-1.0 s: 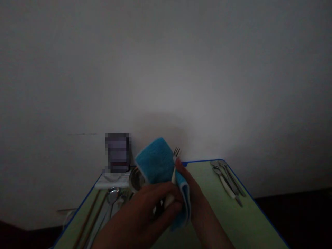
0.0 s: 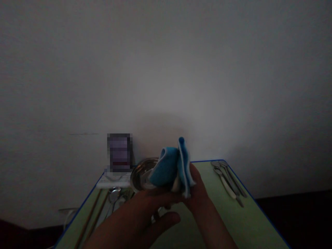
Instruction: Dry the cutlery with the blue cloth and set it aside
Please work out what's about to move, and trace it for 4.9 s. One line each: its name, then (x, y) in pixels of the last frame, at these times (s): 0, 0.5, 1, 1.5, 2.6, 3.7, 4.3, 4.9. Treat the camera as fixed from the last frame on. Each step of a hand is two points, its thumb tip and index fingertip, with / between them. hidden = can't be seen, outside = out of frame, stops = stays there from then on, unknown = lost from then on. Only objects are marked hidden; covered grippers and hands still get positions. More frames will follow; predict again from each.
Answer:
blue cloth: (165, 194) (166, 210) (175, 216) (188, 225) (190, 228) (189, 228) (190, 228) (190, 225)
white-handled fork: (176, 185) (170, 183) (163, 180) (168, 202) (174, 204) (172, 206) (172, 205) (172, 202)
left hand: (173, 214)/(181, 204) (154, 181)/(156, 179) (144, 166)/(143, 171) (161, 195)/(157, 209) (156, 210)/(161, 195) (158, 212)/(162, 208) (158, 211)/(164, 206) (157, 210)/(164, 206)

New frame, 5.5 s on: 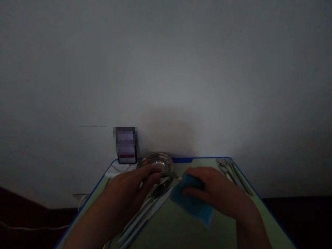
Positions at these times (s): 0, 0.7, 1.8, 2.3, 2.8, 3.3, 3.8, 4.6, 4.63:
blue cloth: (191, 201) (178, 203) (185, 214) (189, 214) (187, 214) (187, 219) (187, 220) (195, 222) (196, 221)
white-handled fork: (178, 178) (172, 182) (174, 183) (177, 182) (177, 181) (173, 194) (172, 192) (179, 194) (178, 193)
left hand: (158, 177)/(162, 175) (158, 186)/(160, 192) (162, 183)/(164, 181) (156, 187)/(160, 186) (158, 189)/(161, 189) (163, 199)/(163, 203) (163, 200)/(176, 186) (148, 199)/(153, 179) (145, 197)/(151, 178)
right hand: (184, 191)/(183, 186) (177, 192)/(178, 195) (178, 195)/(181, 196) (181, 195)/(184, 197) (179, 191)/(184, 196) (178, 197)/(183, 200) (178, 200)/(183, 206) (189, 214)/(189, 204) (190, 213)/(189, 201)

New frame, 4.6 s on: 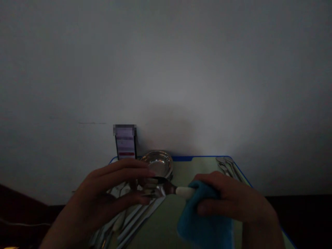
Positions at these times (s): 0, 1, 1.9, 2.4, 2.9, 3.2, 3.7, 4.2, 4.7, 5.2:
blue cloth: (202, 223) (200, 214) (190, 230) (206, 212) (200, 206) (195, 205) (179, 177) (174, 190) (193, 219) (208, 214)
white-handled fork: (183, 192) (181, 185) (173, 190) (178, 183) (177, 175) (173, 182) (167, 162) (160, 169) (180, 185) (192, 189)
left hand: (147, 197)/(154, 176) (151, 192)/(153, 176) (172, 194)/(163, 204) (148, 184)/(145, 194) (163, 179)/(162, 164) (159, 191)/(155, 191) (156, 166)/(159, 163) (153, 172)/(158, 164) (169, 170)/(171, 169) (189, 185)/(186, 190)
right hand: (196, 214)/(194, 200) (188, 203)/(187, 191) (173, 216)/(176, 205) (189, 198)/(193, 193) (185, 188)/(188, 184) (178, 191)/(180, 185) (169, 169)/(170, 161) (158, 180)/(158, 168) (185, 196)/(184, 196) (210, 186)/(204, 190)

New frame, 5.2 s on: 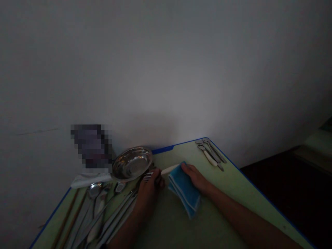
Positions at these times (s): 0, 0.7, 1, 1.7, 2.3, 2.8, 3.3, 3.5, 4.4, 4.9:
blue cloth: (185, 189) (184, 181) (183, 166) (181, 166) (200, 171) (188, 176) (176, 180) (170, 183) (175, 176) (176, 175)
white-handled fork: (167, 171) (158, 170) (155, 188) (155, 178) (157, 181) (167, 188) hidden hidden (176, 198) (175, 194)
left hand: (162, 167)/(161, 174) (151, 165)/(156, 168) (154, 168)/(159, 177) (157, 170)/(161, 176) (157, 175)/(160, 177) (168, 192)/(173, 200) (173, 199)/(174, 211) (173, 200)/(173, 214) (178, 206)/(177, 221) (176, 205)/(176, 222)
right hand: (183, 163)/(180, 170) (185, 157)/(179, 167) (192, 156)/(179, 156) (188, 156)/(181, 156) (204, 156)/(192, 159) unknown

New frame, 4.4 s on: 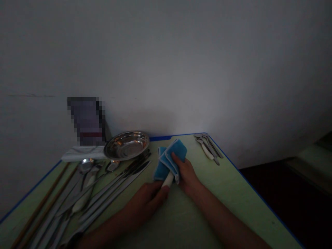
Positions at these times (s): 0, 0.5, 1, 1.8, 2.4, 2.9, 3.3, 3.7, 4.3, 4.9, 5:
blue cloth: (170, 160) (171, 159) (172, 159) (172, 157) (160, 161) (169, 158) (171, 155) (171, 155) stops
white-handled fork: (169, 180) (168, 176) (169, 177) (168, 172) (160, 179) (169, 178) (168, 176) (168, 178) (167, 178) (168, 181) (168, 181)
left hand: (169, 187)/(167, 202) (168, 186)/(165, 202) (169, 188)/(164, 204) (167, 182)/(163, 197) (165, 179)/(162, 194) (170, 190)/(164, 204) (168, 189)/(163, 205) (169, 191)/(162, 208) (168, 191)/(161, 211) (170, 198)/(160, 217) (169, 198)/(161, 214)
right hand: (173, 153)/(170, 155) (176, 152)/(173, 155) (179, 150)/(174, 154) (178, 151)/(173, 151) (167, 166)/(163, 161) (174, 153)/(170, 154) (173, 154)/(172, 152) (173, 153)/(172, 152) (170, 158)/(169, 155) (173, 153)/(169, 158) (173, 154)/(169, 160)

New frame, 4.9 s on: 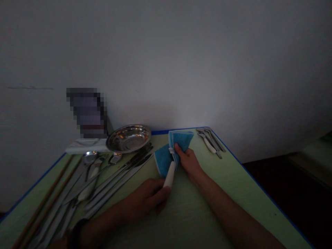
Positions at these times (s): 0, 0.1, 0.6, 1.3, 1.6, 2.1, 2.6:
white-handled fork: (171, 172) (170, 172) (170, 171) (167, 166) stops
left hand: (172, 188)/(163, 207) (172, 188)/(164, 203) (170, 183)/(166, 197) (166, 177)/(167, 191) (168, 182)/(165, 197) (166, 177)/(165, 195) (169, 178)/(166, 195)
right hand: (175, 145)/(171, 151) (175, 146)/(171, 152) (174, 148)/(171, 150) (174, 148)/(173, 147) (176, 146)/(173, 149) (180, 143)/(179, 145) (178, 145)/(177, 148)

